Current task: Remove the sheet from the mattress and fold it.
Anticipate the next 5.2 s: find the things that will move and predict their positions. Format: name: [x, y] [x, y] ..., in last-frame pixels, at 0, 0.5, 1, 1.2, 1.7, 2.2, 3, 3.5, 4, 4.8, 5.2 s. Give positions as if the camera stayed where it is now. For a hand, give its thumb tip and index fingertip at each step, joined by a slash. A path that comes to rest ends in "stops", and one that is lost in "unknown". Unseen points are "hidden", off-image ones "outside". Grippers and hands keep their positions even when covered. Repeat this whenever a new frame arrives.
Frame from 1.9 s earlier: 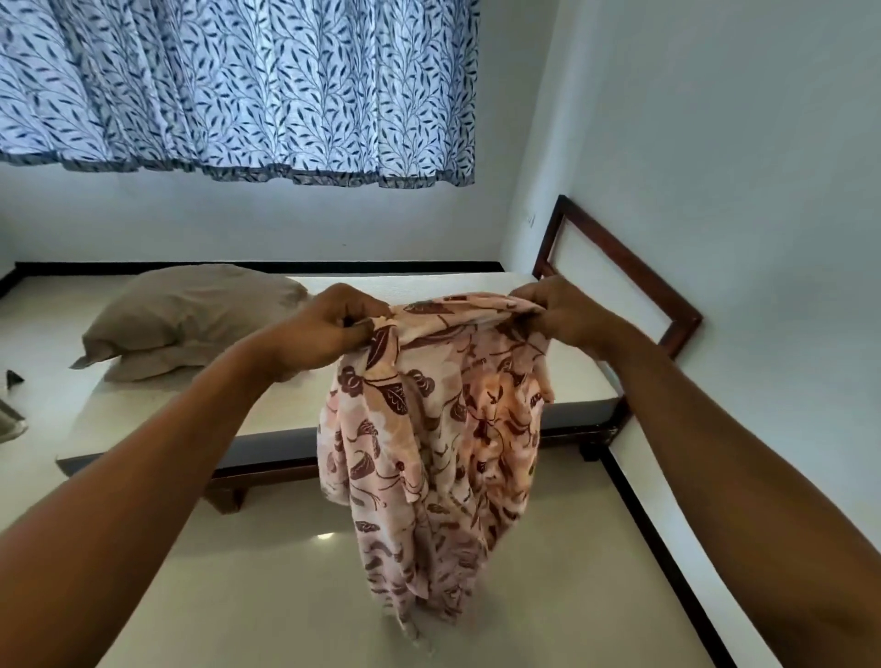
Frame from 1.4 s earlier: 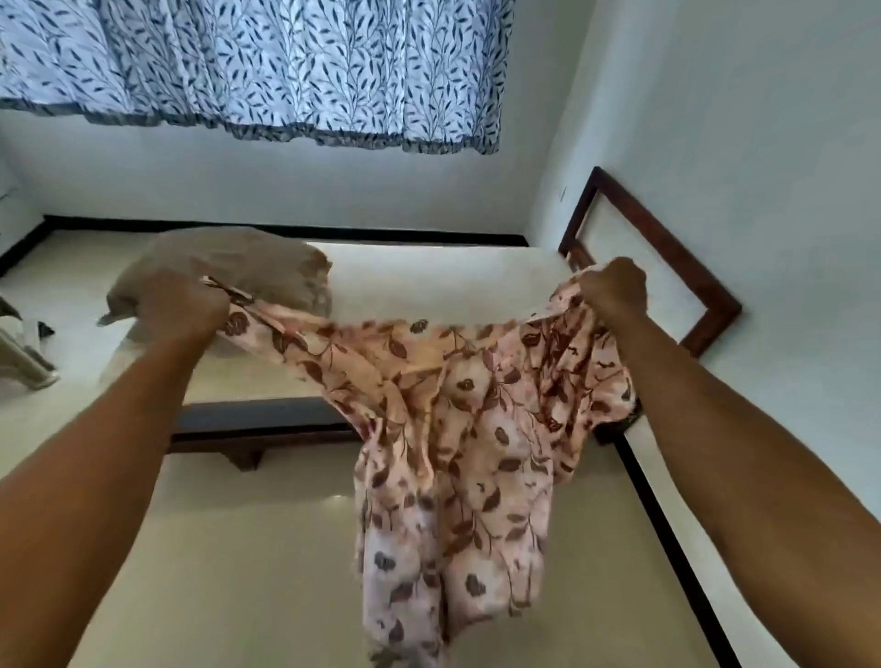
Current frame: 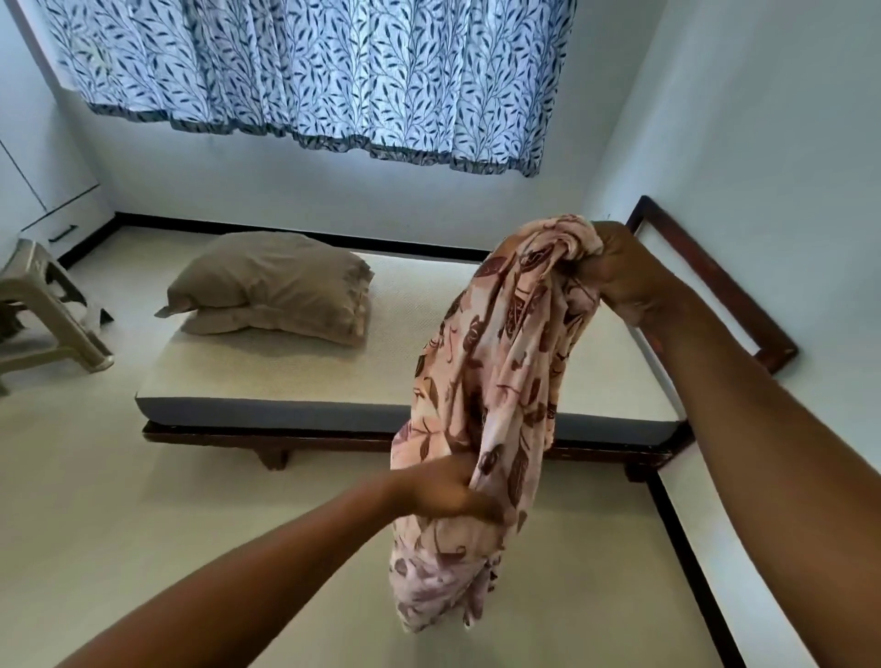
pink floral sheet: [482, 406] [464, 423] [413, 407] [404, 368] [460, 331] [488, 308] [474, 286] [444, 271] [428, 433] [538, 284] [556, 243]
left hand: [505, 517]/[506, 478] [336, 387]/[340, 369] [258, 310]/[272, 263] [228, 259]/[216, 160] [308, 232]/[312, 222] [469, 224]/[477, 234] [436, 205]/[428, 198] unknown
right hand: [554, 274]/[533, 248] [617, 328]/[616, 323] [567, 265]/[572, 252] [545, 240]/[542, 234] [566, 243]/[572, 253] [500, 227]/[490, 236] [550, 181]/[530, 177] [544, 65]/[528, 78] [506, 341]/[454, 375] [614, 231]/[596, 235] [603, 192]/[605, 193]

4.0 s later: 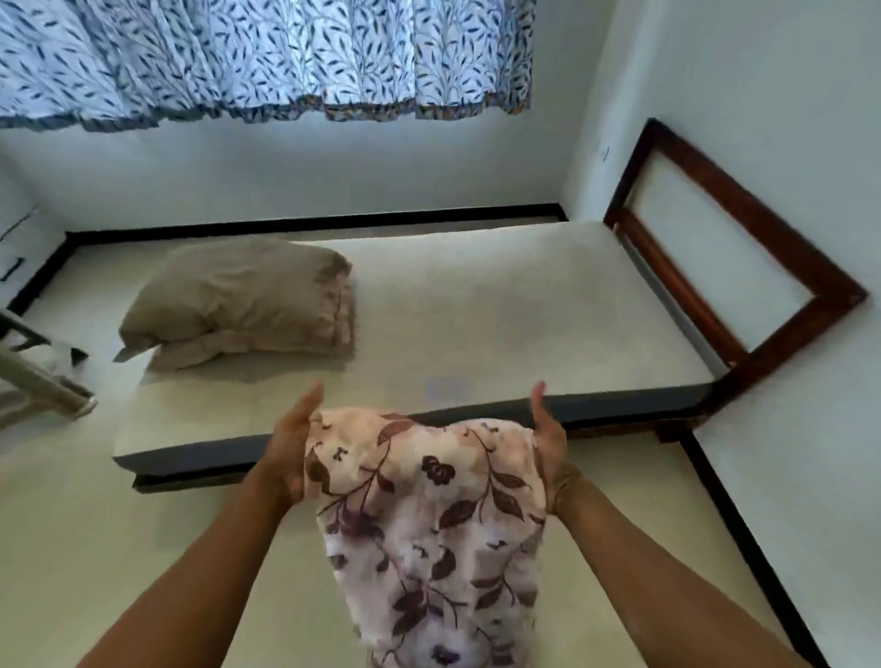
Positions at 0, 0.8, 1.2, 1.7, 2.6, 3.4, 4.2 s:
pink floral sheet: [429, 530] [547, 293] [562, 223] [524, 173] [518, 217] [516, 255] [508, 279]
left hand: [338, 375]/[382, 415] [485, 223]/[492, 215] [507, 144]/[503, 137] [492, 90]/[475, 75] [487, 252]/[484, 239] [483, 260]/[478, 256] [474, 266]/[466, 283]
right hand: [516, 387]/[454, 430] [645, 205]/[617, 210] [619, 144]/[620, 142] [584, 98]/[585, 90] [554, 243]/[555, 242] [549, 260]/[559, 264] [537, 273]/[553, 285]

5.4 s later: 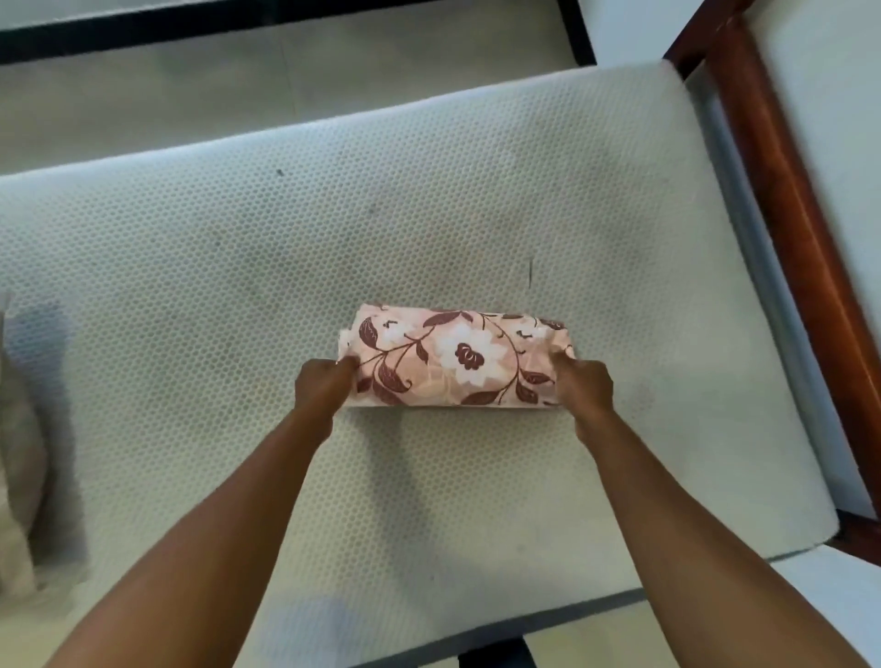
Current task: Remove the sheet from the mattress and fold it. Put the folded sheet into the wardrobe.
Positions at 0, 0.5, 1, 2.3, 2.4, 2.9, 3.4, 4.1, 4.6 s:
pink floral sheet: [457, 358] [445, 356] [449, 355] [447, 359] [444, 360] [413, 333] hidden hidden hidden
left hand: [356, 356]/[356, 377] [344, 349]/[347, 377] [423, 359]/[411, 317] [368, 346]/[348, 366] [373, 349]/[359, 360] [297, 312]/[315, 324] unknown
right hand: [551, 342]/[550, 376] [542, 316]/[542, 343] [470, 349]/[483, 305] [512, 350]/[549, 350] [502, 347]/[537, 352] [510, 327]/[492, 318] unknown

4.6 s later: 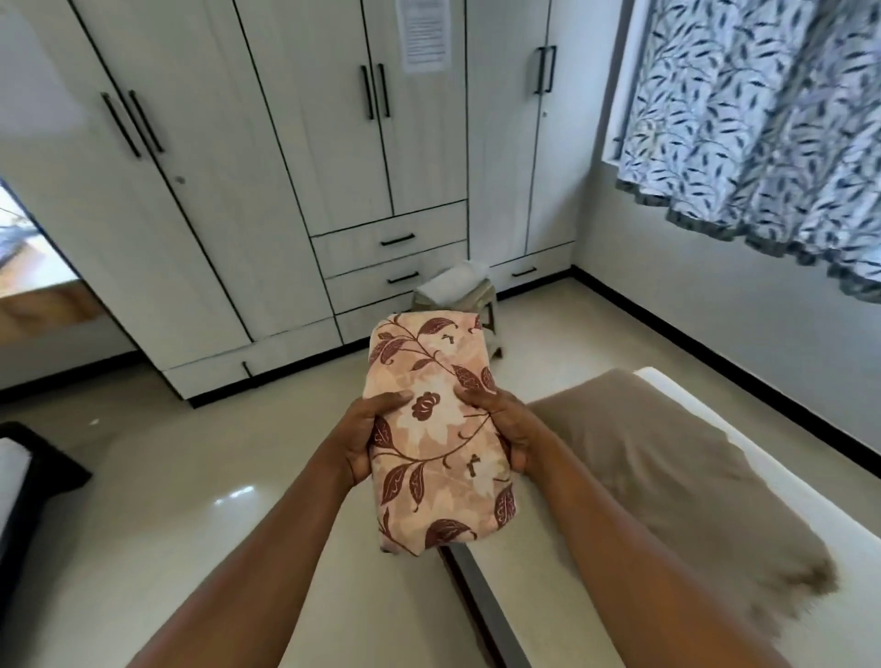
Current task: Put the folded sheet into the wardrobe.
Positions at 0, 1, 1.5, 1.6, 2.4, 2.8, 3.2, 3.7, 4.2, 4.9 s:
pink floral sheet: [438, 430] [362, 220] [465, 178] [487, 161] [539, 115] [535, 115] [540, 110] [561, 112] [588, 107] [591, 92]
pale wood wardrobe door with black handle: [571, 117] [571, 117] [571, 117] [571, 117] [571, 117] [571, 117] [578, 85] [593, 87] [644, 85] [641, 88]
left hand: [415, 404]/[419, 396] [346, 201]/[357, 204] [458, 158]/[465, 161] [478, 140]/[485, 143] [533, 104]/[538, 108] [527, 109]/[532, 107] [532, 103]/[532, 102] [552, 103]/[551, 103] [581, 96]/[577, 99] [585, 83]/[582, 85]
right hand: [450, 397]/[448, 395] [372, 208]/[380, 212] [477, 166]/[482, 174] [498, 149]/[502, 156] [566, 100]/[562, 121] [555, 81]/[555, 92] [549, 81]/[549, 78] [584, 82]/[598, 78] [654, 78]/[662, 74] [604, 68]/[589, 78]

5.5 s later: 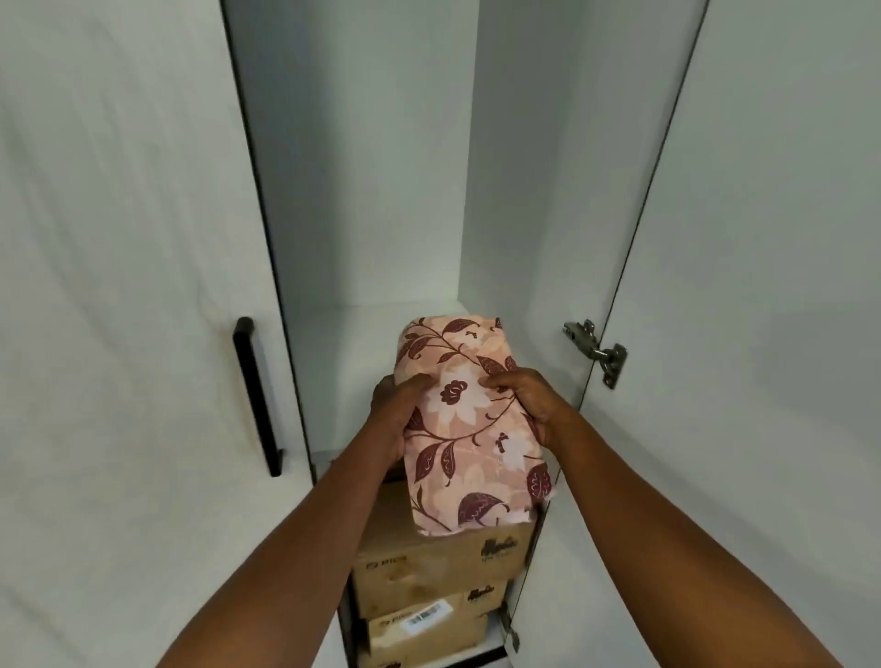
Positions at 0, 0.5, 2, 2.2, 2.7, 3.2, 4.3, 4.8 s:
pink floral sheet: [468, 424] [444, 330] [456, 350] [456, 350] [456, 350] [456, 350] hidden hidden
pale wood wardrobe door with black handle: [750, 358] [750, 358] [750, 358] [750, 358] [681, 351] [587, 376] [507, 342] [498, 336]
left hand: [443, 373]/[424, 375] [458, 367]/[426, 344] [532, 513]/[484, 431] [619, 620]/[538, 496] outside outside [254, 441]/[255, 443] [254, 442]/[256, 456]
right hand: [474, 388]/[473, 378] [451, 339]/[465, 320] [645, 490]/[665, 455] outside outside outside [334, 408]/[350, 424] [342, 385]/[351, 395]

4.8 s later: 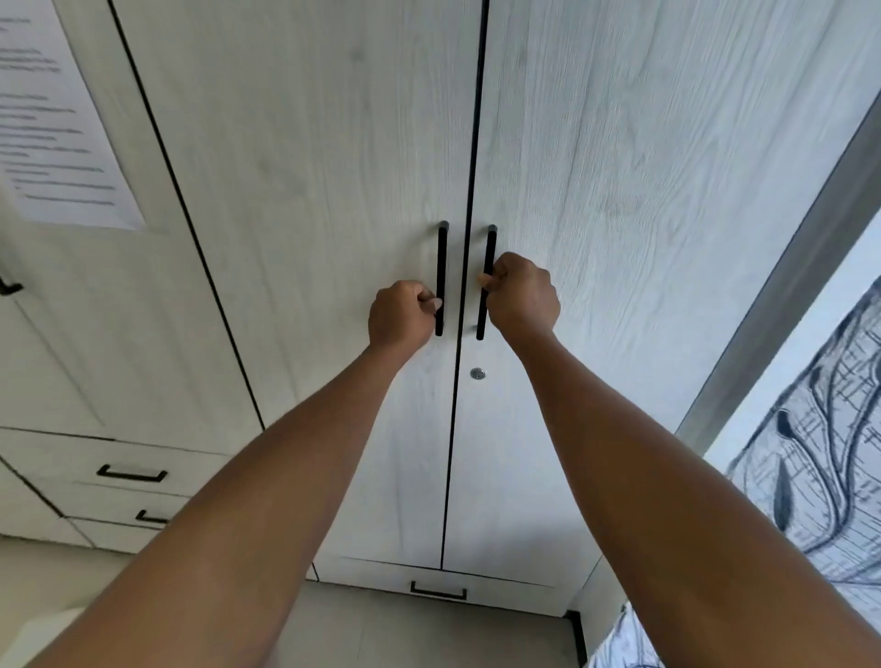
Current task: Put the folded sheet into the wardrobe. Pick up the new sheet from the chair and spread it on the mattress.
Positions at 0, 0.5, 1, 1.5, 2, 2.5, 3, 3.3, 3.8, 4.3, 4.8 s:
pale wood wardrobe door with black handle: [619, 275] [583, 314] [583, 314] [583, 314] hidden hidden hidden hidden hidden hidden hidden
folded off-white sheet: [41, 636] [41, 636] [41, 636] [41, 636] [52, 642] outside outside hidden hidden hidden hidden
left hand: [431, 302]/[430, 311] [364, 427]/[369, 429] [187, 660]/[190, 653] outside outside outside outside unknown
right hand: [492, 276]/[496, 284] [457, 427]/[462, 423] [273, 615]/[285, 594] outside/[121, 660] [79, 640]/[98, 610] [62, 654]/[93, 625] outside unknown

